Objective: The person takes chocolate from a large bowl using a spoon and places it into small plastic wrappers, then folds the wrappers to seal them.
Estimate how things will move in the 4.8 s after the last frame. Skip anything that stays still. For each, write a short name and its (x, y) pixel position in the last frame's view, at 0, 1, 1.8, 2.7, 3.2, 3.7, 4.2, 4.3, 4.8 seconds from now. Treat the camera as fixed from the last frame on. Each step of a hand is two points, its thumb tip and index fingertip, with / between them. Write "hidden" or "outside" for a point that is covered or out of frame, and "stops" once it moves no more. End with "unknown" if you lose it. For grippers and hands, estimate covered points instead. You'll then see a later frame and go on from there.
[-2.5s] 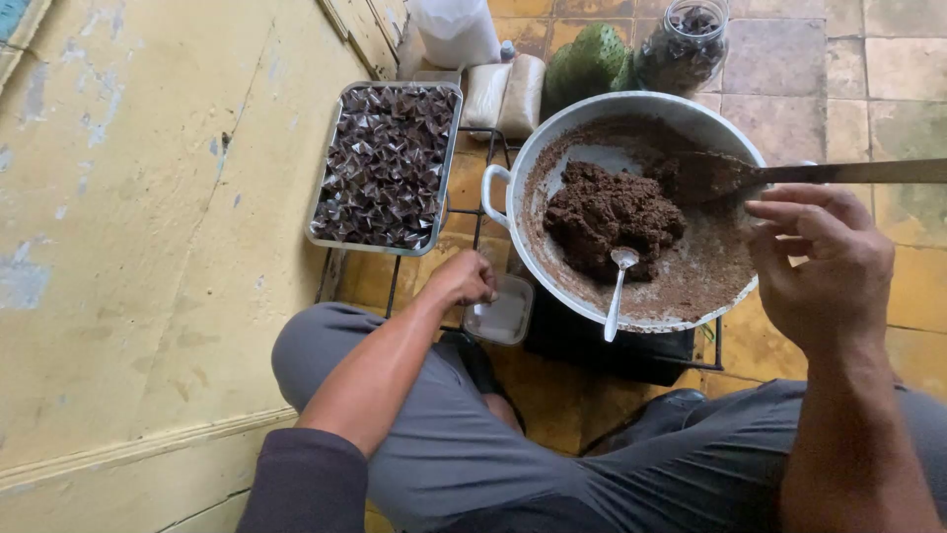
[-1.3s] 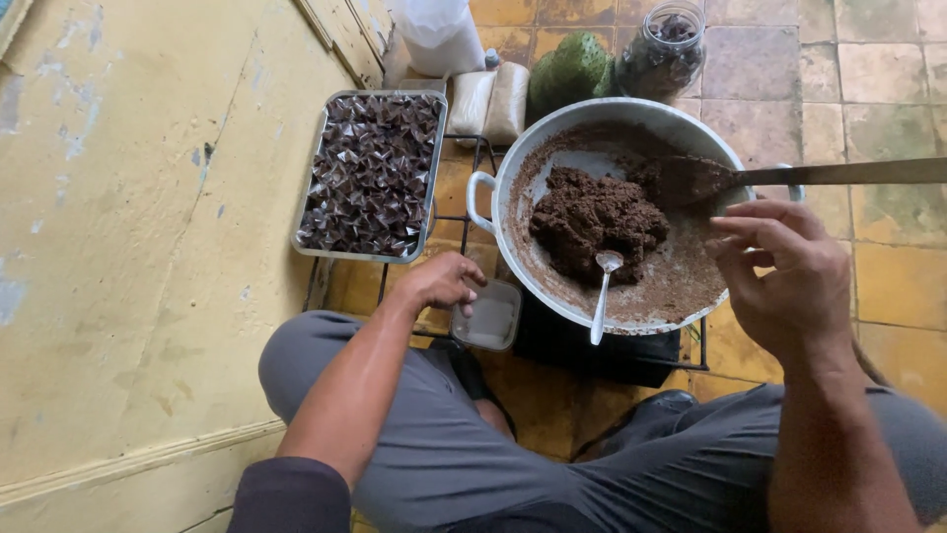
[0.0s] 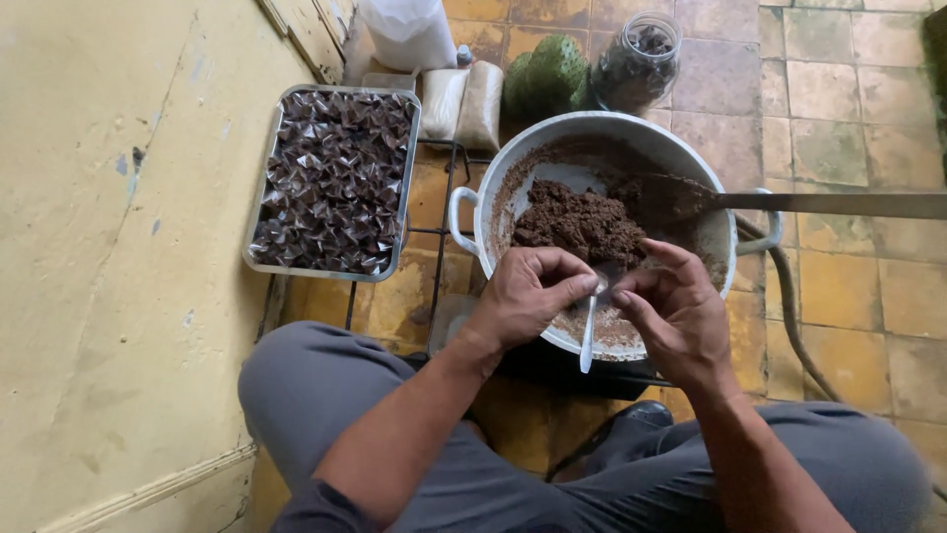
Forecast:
small metal spoon: (590, 317) (607, 283) (622, 274) (637, 266) (631, 267) (633, 271) (634, 270) (625, 273) (623, 277)
small clear plastic wrapper: (604, 283) (540, 236) stops
left hand: (596, 283)/(597, 278) (534, 223)/(531, 225) stops
right hand: (617, 297)/(643, 239) (613, 298)/(606, 293) (637, 290)/(626, 290) (654, 283)/(646, 281) (649, 281)/(637, 281) (653, 277)/(646, 276) (650, 278)/(643, 272) (635, 279)/(629, 273) (641, 285)/(628, 284)

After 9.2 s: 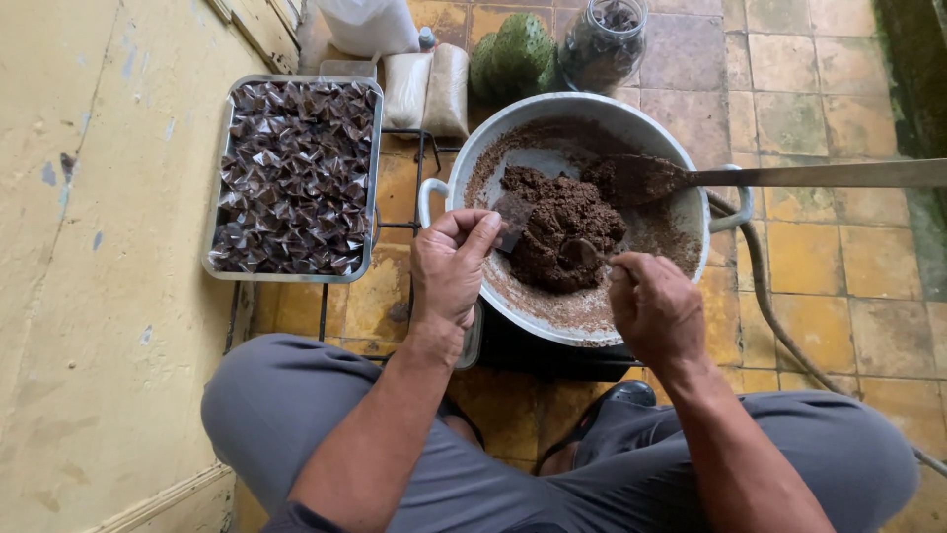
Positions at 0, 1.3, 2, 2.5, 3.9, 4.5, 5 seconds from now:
small metal spoon: (605, 259) (618, 266) (614, 259) (612, 254) (620, 265) (654, 252) (644, 261)
small clear plastic wrapper: (511, 225) (511, 227) (510, 227) (512, 227) (513, 230) (516, 238) (537, 249)
left hand: (495, 217)/(494, 218) (497, 218)/(496, 219) (495, 217)/(494, 219) (497, 219)/(497, 220) (499, 224)/(493, 223) (502, 232)/(491, 237) (523, 246)/(515, 253)
right hand: (621, 269)/(615, 266) (636, 268)/(629, 267) (633, 268)/(625, 263) (631, 260)/(626, 259) (648, 263)/(629, 261) (710, 253)/(689, 248) (690, 265)/(670, 258)

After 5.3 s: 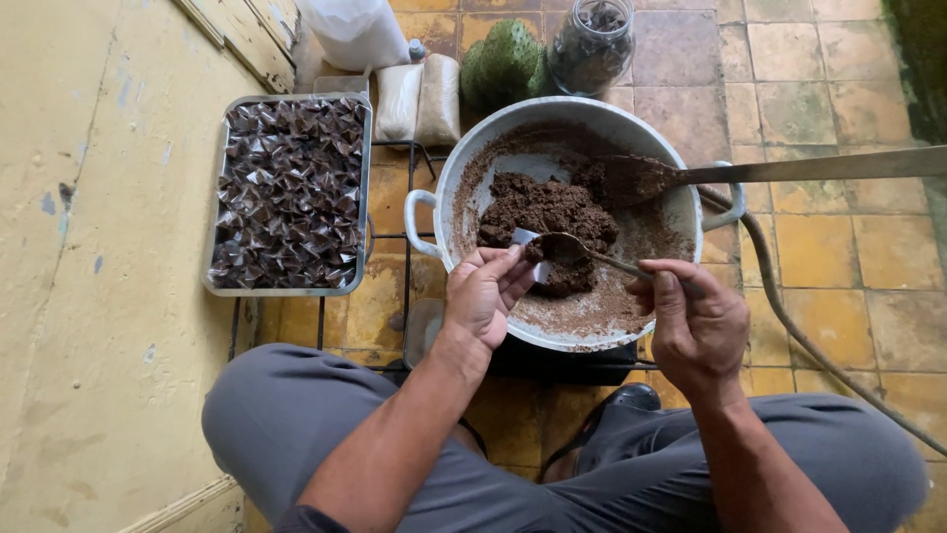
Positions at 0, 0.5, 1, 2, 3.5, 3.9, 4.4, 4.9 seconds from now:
small metal spoon: (607, 261) (588, 264) (585, 260) (581, 261) (568, 366) stops
small clear plastic wrapper: (530, 253) (530, 250) (529, 247) (530, 248) (536, 220) (594, 205) (590, 245) (587, 262)
left hand: (513, 249)/(506, 258) (508, 247)/(504, 255) (506, 247)/(501, 253) (504, 246)/(500, 254) (512, 218)/(512, 218) (560, 202)/(562, 205) (564, 239)/(560, 247) (563, 258)/(561, 265)
right hand: (657, 269)/(639, 264) (635, 288)/(618, 284) (640, 290)/(626, 285) (645, 291)/(627, 287) (702, 249)/(726, 269) (696, 207)/(707, 176) (616, 266)/(617, 236) (609, 279)/(612, 273)

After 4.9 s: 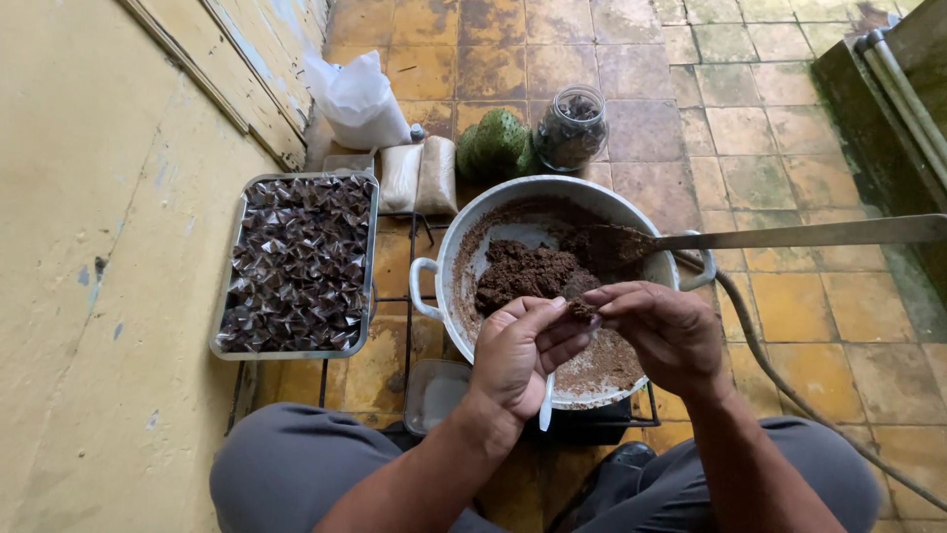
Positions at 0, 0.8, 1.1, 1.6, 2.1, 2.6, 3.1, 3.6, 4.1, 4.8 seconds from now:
left hand: (558, 303)/(556, 310) (606, 346)/(580, 294) (601, 339)/(579, 291) (601, 336)/(579, 299) (594, 332)/(575, 301) (594, 329)/(578, 302) (570, 306)/(557, 285) (581, 307)/(563, 288) (584, 308)/(566, 285) (539, 289)/(553, 279)
right hand: (600, 322)/(603, 316) (604, 310)/(607, 301) (599, 317)/(602, 307) (596, 323)/(597, 314) (595, 327)/(593, 321) (593, 328)/(592, 321) (596, 311)/(593, 296) (579, 310)/(578, 295) (581, 311)/(577, 293) (602, 295)/(588, 284)

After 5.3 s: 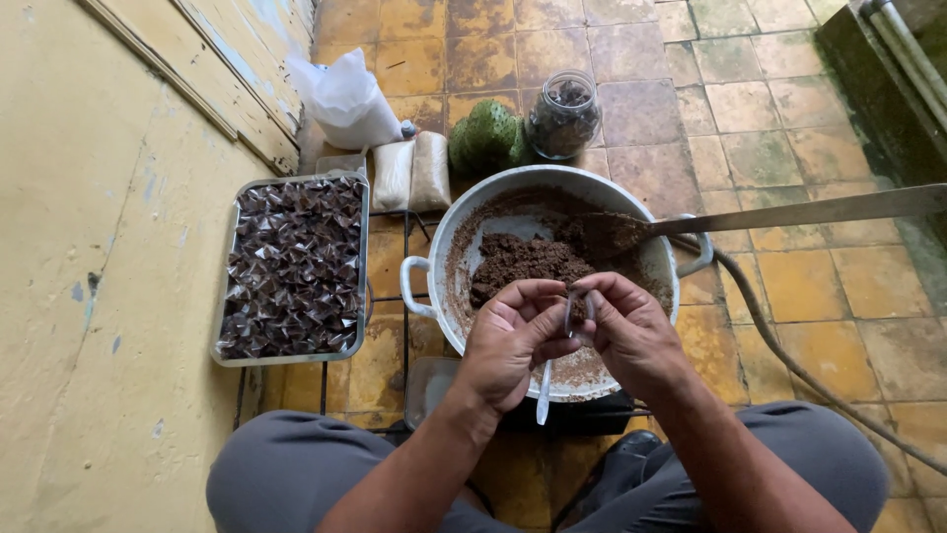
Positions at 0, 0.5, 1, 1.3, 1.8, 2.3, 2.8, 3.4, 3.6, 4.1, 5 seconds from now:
left hand: (564, 306)/(562, 286) (569, 310)/(574, 282) (571, 310)/(571, 310) (557, 300)/(561, 305) (549, 296)/(554, 301) (544, 292)/(550, 289) (545, 292)/(551, 289) (558, 296)/(563, 292) (559, 293)/(564, 292) (535, 291)/(540, 287) (591, 335)/(571, 292)
right hand: (591, 291)/(580, 284) (598, 286)/(584, 280) (598, 281)/(587, 275) (598, 283)/(586, 264) (596, 291)/(592, 269) (586, 292)/(590, 277) (562, 315)/(571, 281) (565, 314)/(572, 292) (568, 313)/(574, 292) (578, 337)/(579, 286) (587, 311)/(590, 307)

